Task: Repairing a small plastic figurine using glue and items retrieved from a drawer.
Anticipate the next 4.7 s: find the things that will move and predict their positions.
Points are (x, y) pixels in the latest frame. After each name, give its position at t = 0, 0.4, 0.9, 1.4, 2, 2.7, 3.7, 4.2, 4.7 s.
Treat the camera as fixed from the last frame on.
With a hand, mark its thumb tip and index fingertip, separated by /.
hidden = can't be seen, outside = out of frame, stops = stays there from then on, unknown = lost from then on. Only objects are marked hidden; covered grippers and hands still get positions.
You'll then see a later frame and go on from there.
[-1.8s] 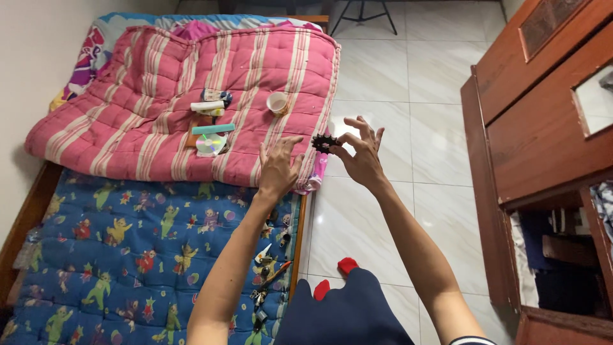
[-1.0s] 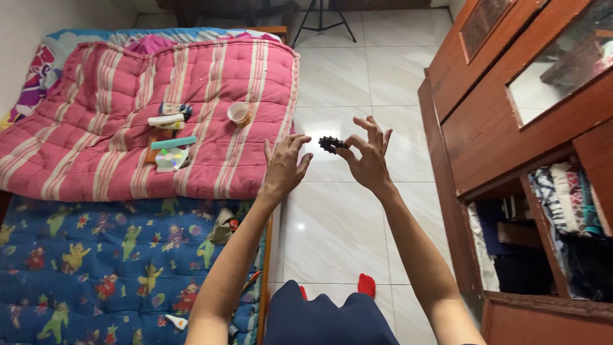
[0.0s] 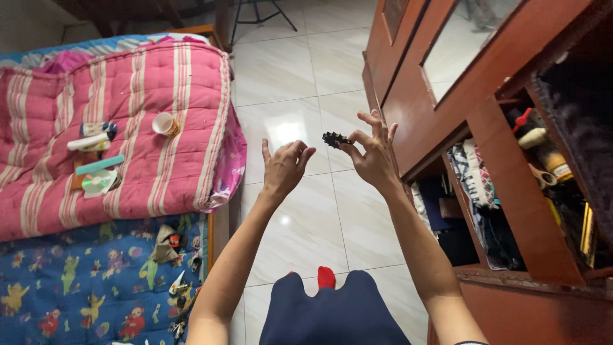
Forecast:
black toothed sprocket: (335, 140) (351, 136) (373, 135) (421, 133) (499, 142) (535, 167) (533, 154) (523, 156) (515, 165)
red-brown wooden drawer: (541, 187) (541, 187) (541, 187) (541, 187) (541, 187) (524, 105) (493, 55) (482, 48) (486, 59)
left hand: (312, 150)/(305, 156) (323, 149)/(324, 136) (347, 143)/(350, 133) (394, 130)/(400, 119) (444, 132)/(461, 115) (472, 146)/(478, 137) (471, 116)/(472, 112) (456, 116)/(452, 111) (449, 124)/(448, 116)
right hand: (341, 148)/(348, 147) (355, 144)/(363, 144) (380, 142)/(383, 145) (423, 138)/(432, 145) (505, 148)/(509, 159) (540, 174)/(544, 187) (532, 156)/(534, 168) (517, 154)/(518, 166) (515, 166)/(514, 176)

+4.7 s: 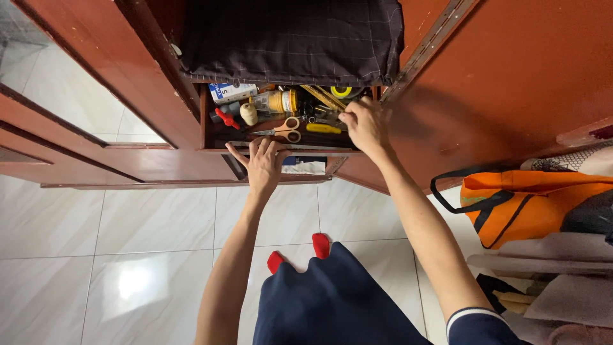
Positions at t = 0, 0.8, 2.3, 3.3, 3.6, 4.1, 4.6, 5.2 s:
red-brown wooden drawer: (289, 117) (286, 117) (298, 126) (317, 124) (315, 129) (371, 148) stops
left hand: (287, 151)/(277, 150) (287, 151)/(278, 148) (297, 145)/(287, 139) (285, 136)/(274, 118) (279, 137)/(266, 115) (266, 139)/(245, 117) (258, 204)/(256, 200) (272, 336)/outside
right hand: (341, 114)/(349, 117) (315, 105)/(318, 102) (331, 160)/(334, 110) (318, 134)/(326, 100) (310, 135)/(315, 100) (291, 140)/(289, 105) (286, 173)/(274, 149) (268, 287)/(245, 270)

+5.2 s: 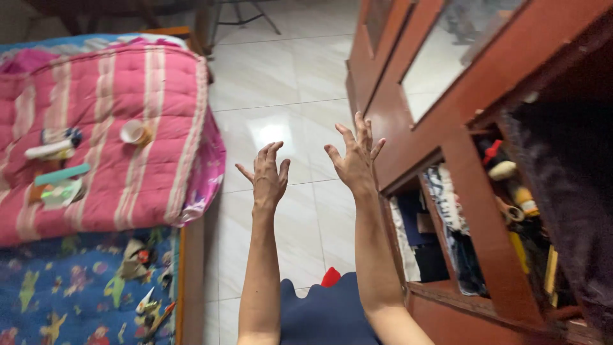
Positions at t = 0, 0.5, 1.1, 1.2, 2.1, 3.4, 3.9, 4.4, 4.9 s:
rusty brown sprocket: hidden hidden hidden hidden hidden hidden hidden (201, 245) (175, 248)
left hand: (288, 161)/(281, 143) (222, 189)/(206, 171) (164, 215)/(143, 204) (155, 218)/(131, 210) (125, 262)/(99, 265) (117, 289)/(116, 289) (145, 275)/(132, 281) (174, 269)/(164, 274) (182, 267)/(173, 272)
right hand: (325, 148)/(337, 127) (242, 173)/(251, 144) (176, 196)/(171, 166) (166, 200)/(160, 171) (120, 235)/(104, 217) (132, 250)/(119, 240) (160, 242)/(150, 232) (203, 254)/(203, 246) (196, 258)/(200, 245)

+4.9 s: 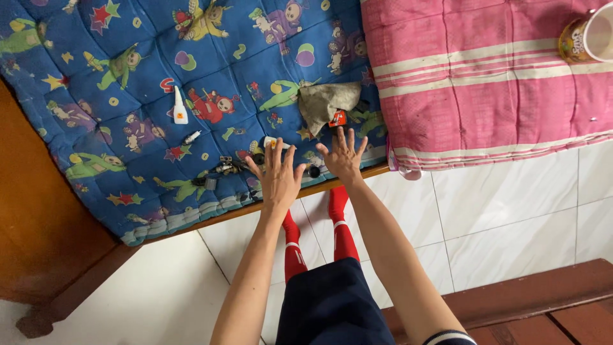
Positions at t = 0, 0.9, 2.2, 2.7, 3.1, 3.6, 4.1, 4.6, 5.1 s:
rusty brown sprocket: (334, 149) (303, 172) outside outside outside outside outside (339, 302) (304, 238)
left hand: (304, 165)/(293, 147) (279, 212)/(260, 182) outside outside outside outside outside (330, 317)/(319, 300) (280, 239)/(271, 226)
right hand: (318, 146)/(336, 134) (307, 265)/(313, 185) outside outside outside outside outside (432, 311)/(492, 264) (369, 199)/(397, 158)

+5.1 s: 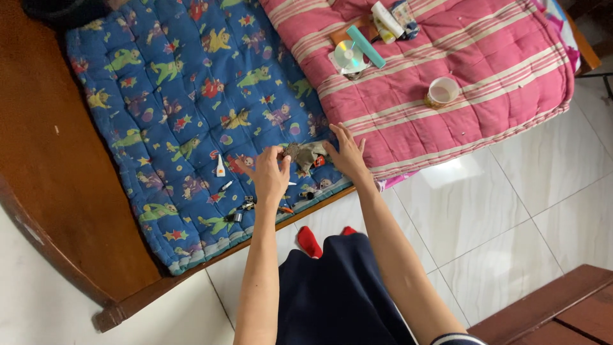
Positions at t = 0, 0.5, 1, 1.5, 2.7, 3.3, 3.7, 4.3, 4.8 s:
rusty brown sprocket: (298, 156) (291, 143) (284, 145) (282, 146) (269, 102) (276, 92) (259, 85) (255, 80) (247, 76)
grey cloth rag: (312, 151) (312, 151) (312, 151) (306, 156) (295, 106) (287, 116) (280, 103) (276, 105) (275, 111)
left hand: (288, 156)/(283, 153) (281, 150)/(277, 149) (280, 150)/(278, 149) (279, 149)/(276, 150) (267, 107)/(262, 106) (268, 102)/(266, 96) (250, 94)/(247, 92) (251, 89)/(248, 90) (241, 84)/(235, 82)
right hand: (325, 144)/(332, 124) (314, 148)/(323, 137) (308, 156)/(315, 153) (301, 159)/(303, 152) (299, 99)/(304, 81) (286, 95)/(286, 77) (269, 102)/(263, 82) (275, 91)/(270, 71) (268, 101)/(262, 85)

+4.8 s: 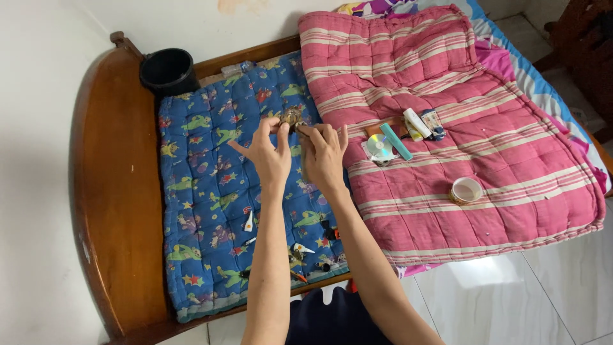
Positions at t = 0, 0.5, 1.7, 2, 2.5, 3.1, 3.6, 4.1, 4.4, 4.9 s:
rusty brown sprocket: (290, 120) (300, 126) (307, 123) (308, 118) (311, 115) (310, 123) (316, 117) (315, 130) (312, 139) (306, 146)
grey cloth rag: (307, 151) (314, 164) (315, 142) (319, 156) (323, 144) (319, 160) (331, 137) (330, 152) (322, 167) (335, 158)
left hand: (285, 125)/(281, 124) (291, 128)/(290, 121) (303, 125)/(302, 122) (299, 124)/(296, 123) (301, 119)/(302, 121) (306, 125)/(305, 119) (310, 122)/(309, 120) (306, 132)/(308, 125) (302, 138)/(309, 135) (300, 144)/(301, 142)
right hand: (303, 140)/(301, 127) (309, 132)/(315, 122) (315, 134)/(315, 114) (319, 142)/(317, 128) (317, 145)/(313, 128) (324, 141)/(321, 121) (324, 146)/(311, 133) (332, 137)/(330, 120) (321, 143)/(323, 129) (341, 142)/(346, 134)

